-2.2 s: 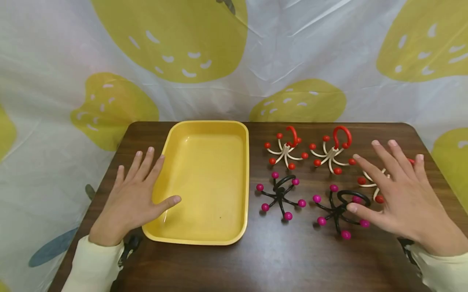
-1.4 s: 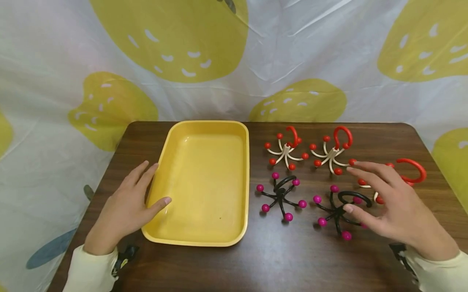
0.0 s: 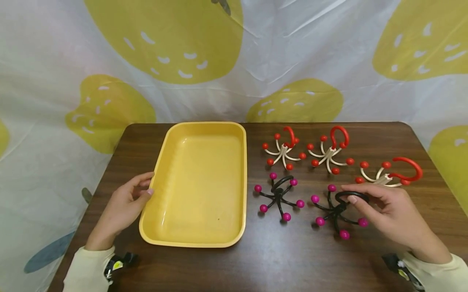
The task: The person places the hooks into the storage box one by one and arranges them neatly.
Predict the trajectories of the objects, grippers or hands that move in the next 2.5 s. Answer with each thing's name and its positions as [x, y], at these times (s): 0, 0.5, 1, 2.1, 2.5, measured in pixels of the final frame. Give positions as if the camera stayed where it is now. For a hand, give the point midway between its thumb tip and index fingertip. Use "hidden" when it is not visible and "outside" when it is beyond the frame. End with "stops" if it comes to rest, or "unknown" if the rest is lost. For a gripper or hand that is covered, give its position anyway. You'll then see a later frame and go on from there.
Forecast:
black hook with pink ball tips: [338, 209] [338, 208] [340, 205] [342, 174] [319, 162]
right hand: [342, 192] [342, 191] [348, 188] [357, 148] [332, 134]

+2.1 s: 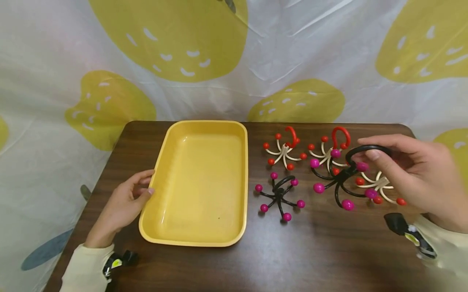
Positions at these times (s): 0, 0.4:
black hook with pink ball tips: [344, 174] [322, 163]
right hand: [359, 149] [335, 135]

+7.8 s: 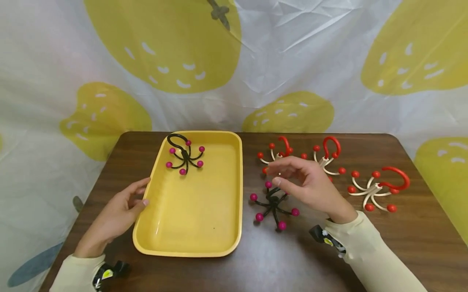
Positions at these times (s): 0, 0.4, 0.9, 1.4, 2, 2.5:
black hook with pink ball tips: [274, 202] [274, 202] [274, 202] [275, 201] [269, 197] [272, 188]
right hand: [272, 172] [271, 182] [271, 188] [272, 188] [270, 182] [276, 171]

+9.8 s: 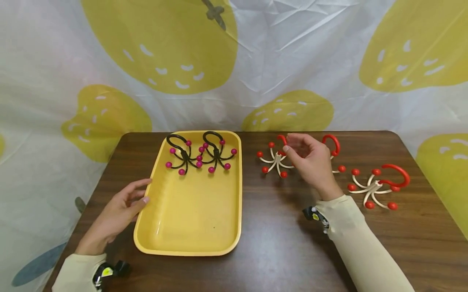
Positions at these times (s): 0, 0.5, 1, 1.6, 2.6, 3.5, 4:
red and cream hook: [278, 158] [279, 158] [277, 157] [276, 158] [273, 152] [253, 150] [233, 154]
right hand: [285, 142] [281, 144] [282, 143] [283, 141] [284, 133] [267, 127] [247, 129]

